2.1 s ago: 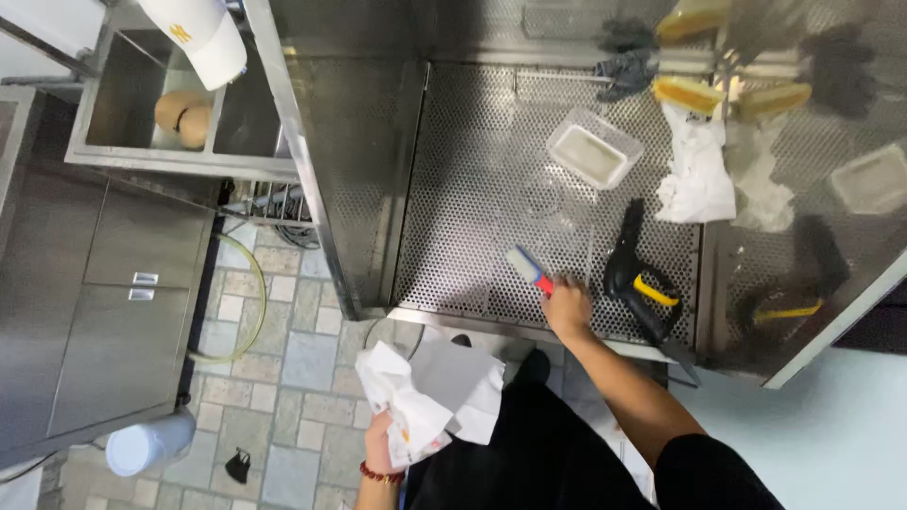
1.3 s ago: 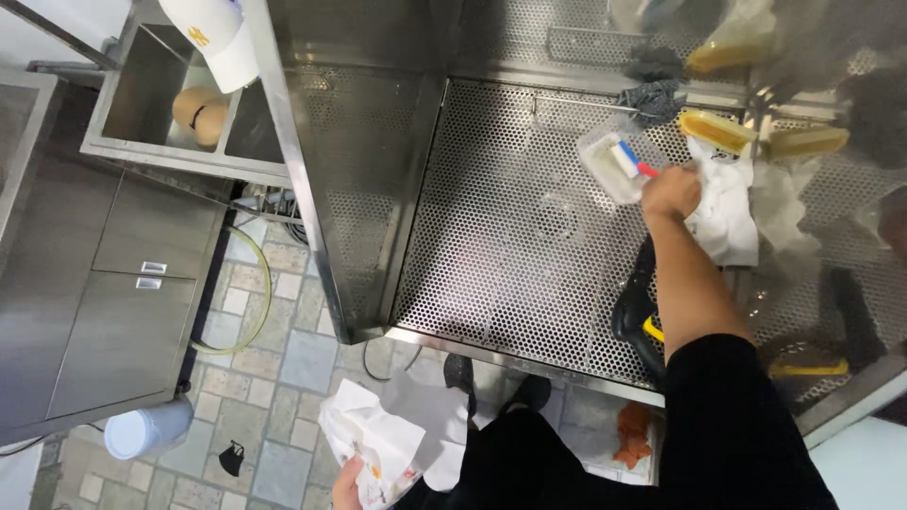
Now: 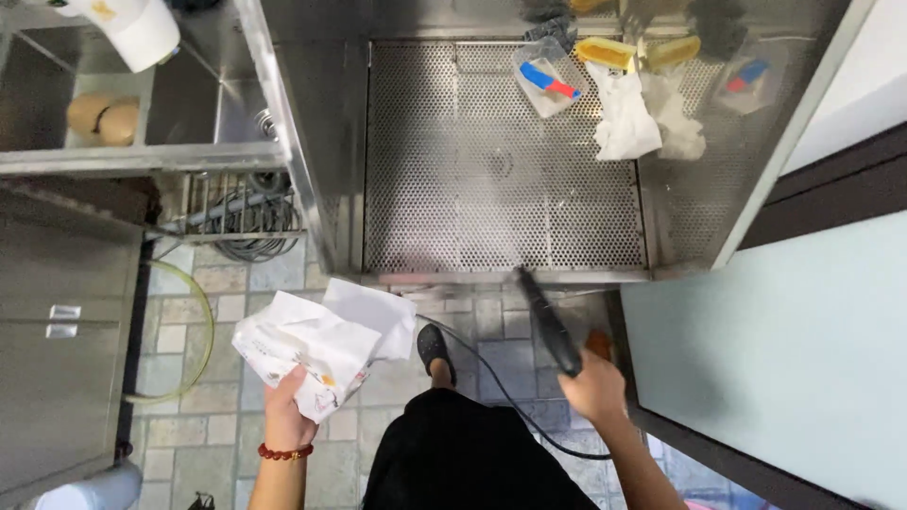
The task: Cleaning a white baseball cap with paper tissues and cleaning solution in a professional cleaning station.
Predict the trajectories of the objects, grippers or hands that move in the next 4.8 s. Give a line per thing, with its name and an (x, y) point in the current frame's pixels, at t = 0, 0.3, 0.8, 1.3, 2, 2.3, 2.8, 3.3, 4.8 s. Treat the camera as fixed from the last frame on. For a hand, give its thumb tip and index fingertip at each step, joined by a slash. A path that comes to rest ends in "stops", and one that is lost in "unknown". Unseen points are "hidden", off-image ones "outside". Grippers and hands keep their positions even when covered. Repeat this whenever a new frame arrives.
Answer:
black and yellow steam gun: (556, 337) (573, 338) (617, 349) (595, 379) (628, 112) (607, 156) (590, 184) stops
printed tissue pack: (305, 354) (321, 428) (361, 465) (349, 449) (308, 374) (338, 376) (473, 269) (493, 251) hidden
white tissue sheet: (376, 312) (390, 399) (436, 462) (424, 446) (380, 375) (434, 323) (507, 253) (587, 242) hidden
left hand: (308, 372)/(300, 341) (317, 460)/(307, 423) (362, 508)/(351, 466) (351, 491)/(346, 454) (289, 392)/(282, 361) (312, 375)/(305, 353) (460, 261)/(462, 242) (502, 247)/(503, 238) (122, 115)/(133, 112)
right hand: (566, 372)/(580, 355) (572, 391)/(580, 372) (615, 411)/(624, 394) (599, 436)/(614, 422) (631, 155)/(657, 121) (591, 171)/(609, 143) (515, 269)/(503, 257) (616, 240)/(609, 227) unknown

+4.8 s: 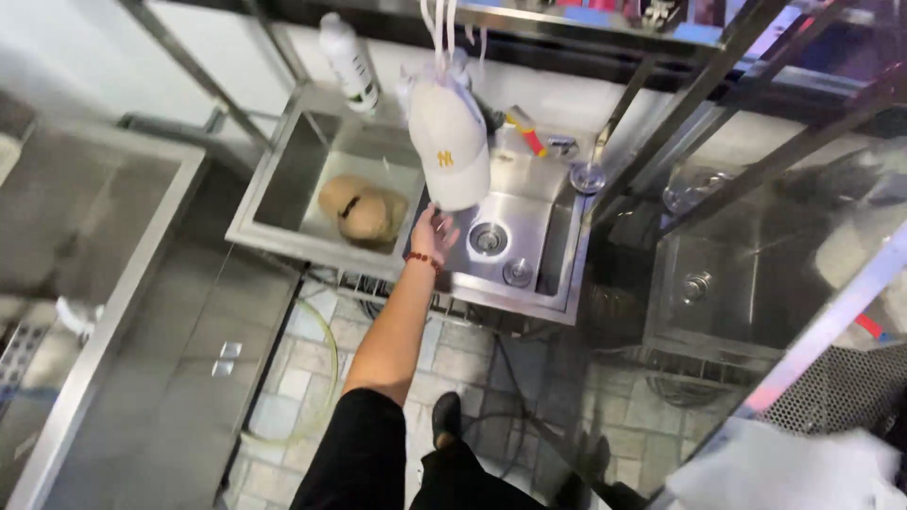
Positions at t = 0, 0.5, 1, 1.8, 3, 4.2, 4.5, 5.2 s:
white tissue sheet: hidden (626, 477) (619, 478) outside outside outside outside outside
white baseball cap: (448, 142) (451, 77) (513, 171) outside (896, 425) outside outside (885, 391)
left hand: (432, 206)/(437, 203) (414, 115)/(424, 105) (465, 193)/(473, 187) outside (841, 449)/(853, 420) outside outside (855, 428)/(893, 426)

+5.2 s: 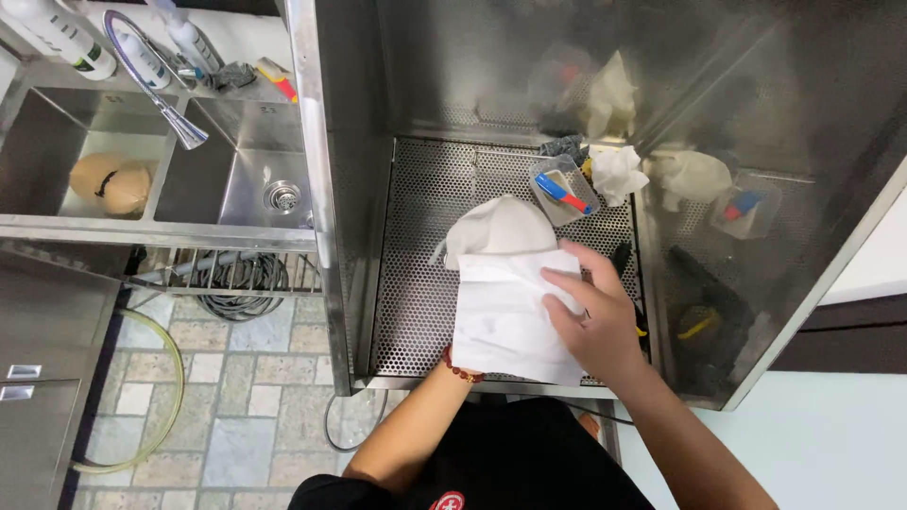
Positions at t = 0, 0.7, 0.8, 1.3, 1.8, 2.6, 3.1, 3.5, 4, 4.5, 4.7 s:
white tissue sheet: (516, 316) (522, 308) (518, 309) (528, 325) (524, 333) (530, 384) (527, 382) (529, 378) (524, 372) (515, 353) (516, 327)
white baseball cap: (500, 248) (506, 254) (504, 257) (508, 268) (503, 267) (514, 300) (522, 305) (535, 304) (520, 301) (529, 302) (540, 281)
left hand: (491, 285)/(520, 274) (444, 301)/(509, 275) (461, 296)/(511, 275) (483, 317)/(523, 292) (472, 310)/(516, 290) (481, 352)/(520, 312) (489, 358)/(527, 306) (472, 350)/(527, 323) (489, 359)/(518, 304) (472, 337)/(497, 290) (462, 327)/(467, 309)
right hand: (544, 308)/(542, 278) (535, 359)/(516, 333) (542, 360)/(525, 342) (556, 366)/(554, 377) (567, 392)/(562, 392) (555, 333)/(548, 312) (567, 335)/(565, 297) (561, 442)/(522, 353) (559, 354)/(559, 316) (576, 322)/(538, 317) (590, 301)/(555, 290)

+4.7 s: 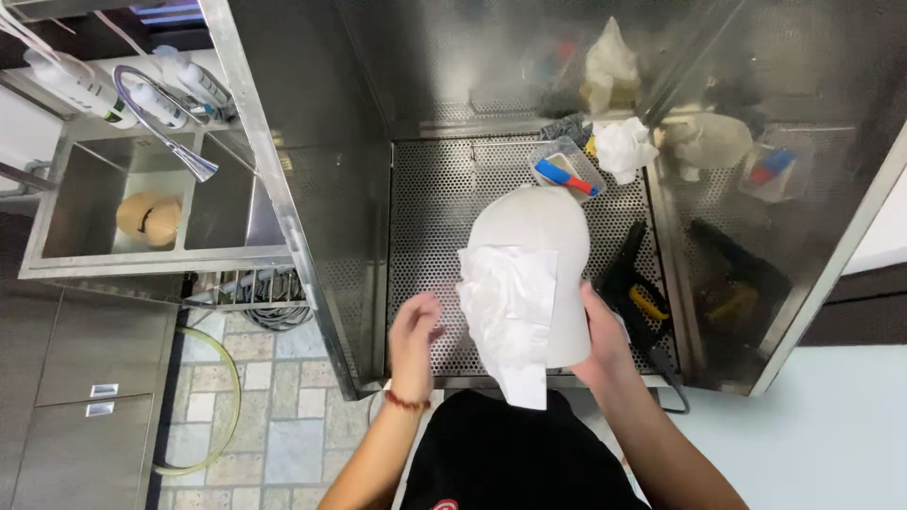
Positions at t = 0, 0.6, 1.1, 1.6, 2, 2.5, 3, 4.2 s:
white tissue sheet: (509, 317) (477, 308) (486, 313) (486, 319) (495, 323) (496, 326) (502, 335) (491, 323)
white baseball cap: (530, 269) (494, 265) (506, 273) (501, 287) (502, 287) (509, 286) (511, 290) (486, 286)
left hand: (454, 321)/(461, 302) (436, 297)/(458, 294) (444, 304)/(454, 324) (438, 299)/(465, 303) (473, 302)/(480, 301) (441, 306)/(465, 301) (460, 294)/(462, 303) (476, 314)/(489, 287)
right hand: (582, 286)/(547, 277) (529, 286)/(509, 269) (528, 282)/(517, 268) (514, 284)/(496, 282) (515, 285)/(495, 287) (518, 279)/(494, 281) (517, 284)/(490, 288) (486, 296)/(478, 257)

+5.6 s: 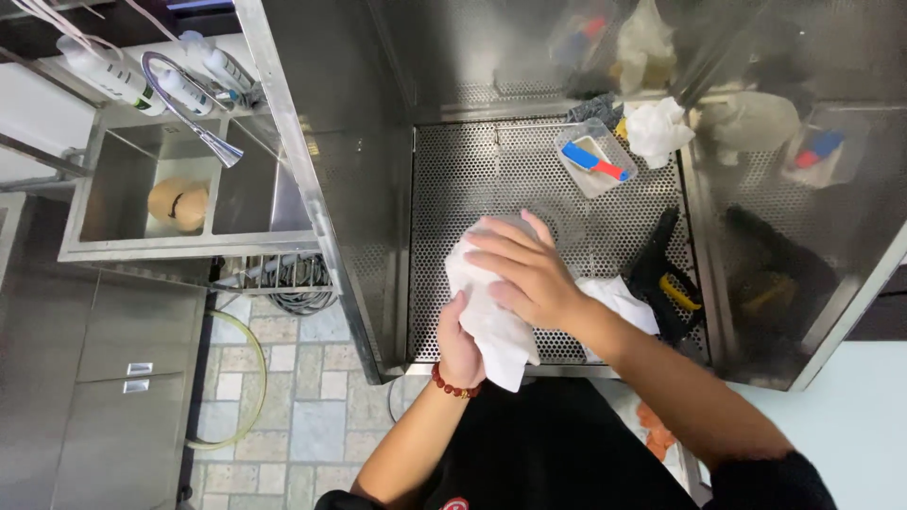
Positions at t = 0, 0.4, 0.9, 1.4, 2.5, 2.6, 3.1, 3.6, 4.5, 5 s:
white tissue sheet: (490, 309) (490, 285) (485, 267) (524, 224) (520, 245) (515, 245) (513, 266) (507, 270) (465, 294) (461, 301)
white tissue sheet: hidden hidden hidden hidden hidden hidden hidden hidden (635, 301) (618, 287)
white baseball cap: (489, 283) (484, 257) (475, 252) (537, 273) (520, 278) (519, 270) (518, 285) (512, 280) (467, 266) (465, 276)
left hand: (459, 288)/(496, 264) (473, 287)/(511, 268) (471, 285)/(482, 243) (520, 237)/(509, 206) (504, 253)/(515, 236) (506, 254)/(520, 232) (500, 276)/(510, 253) (506, 286)/(503, 269) (428, 299)/(452, 273) (413, 312)/(444, 283)
right hand: (486, 295)/(467, 261) (508, 344)/(492, 289) (524, 322)/(521, 282) (543, 222)/(529, 210) (528, 258)/(523, 246) (525, 255)/(529, 254) (529, 273)/(521, 255) (532, 293)/(522, 273) (626, 304)/(660, 282) (613, 300)/(631, 301)

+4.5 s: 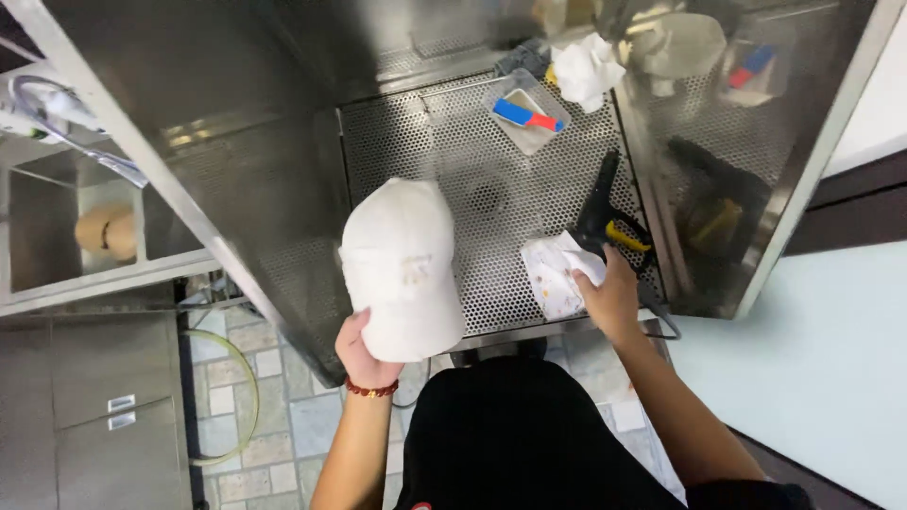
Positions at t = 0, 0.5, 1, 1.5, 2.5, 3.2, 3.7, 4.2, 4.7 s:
white tissue sheet: (405, 295) (406, 301) (407, 298) (408, 286) (405, 293) (408, 287) (405, 304) (390, 313) (404, 315)
white tissue sheet: (584, 264) (571, 250) (588, 227) (550, 202) (453, 290) (459, 305) (468, 342) (453, 336) (470, 335)
white baseball cap: (402, 266) (405, 275) (415, 280) (414, 268) (433, 263) (448, 264) (461, 270) (441, 279) (437, 291)
left hand: (366, 310)/(390, 276) (358, 324)/(385, 287) (355, 309)/(384, 281) (350, 300)/(392, 258) (370, 296)/(410, 260) (357, 311)/(420, 265) (374, 344)/(442, 281) (365, 355)/(439, 286) (404, 389)/(456, 294)
right hand: (576, 268)/(605, 239) (567, 264)/(587, 260) (599, 238)/(607, 237) (556, 261)/(567, 254) (458, 363)/(470, 360) (448, 424)/(420, 330) (441, 411)/(416, 330) (439, 331)/(430, 270) (443, 292)/(422, 228)

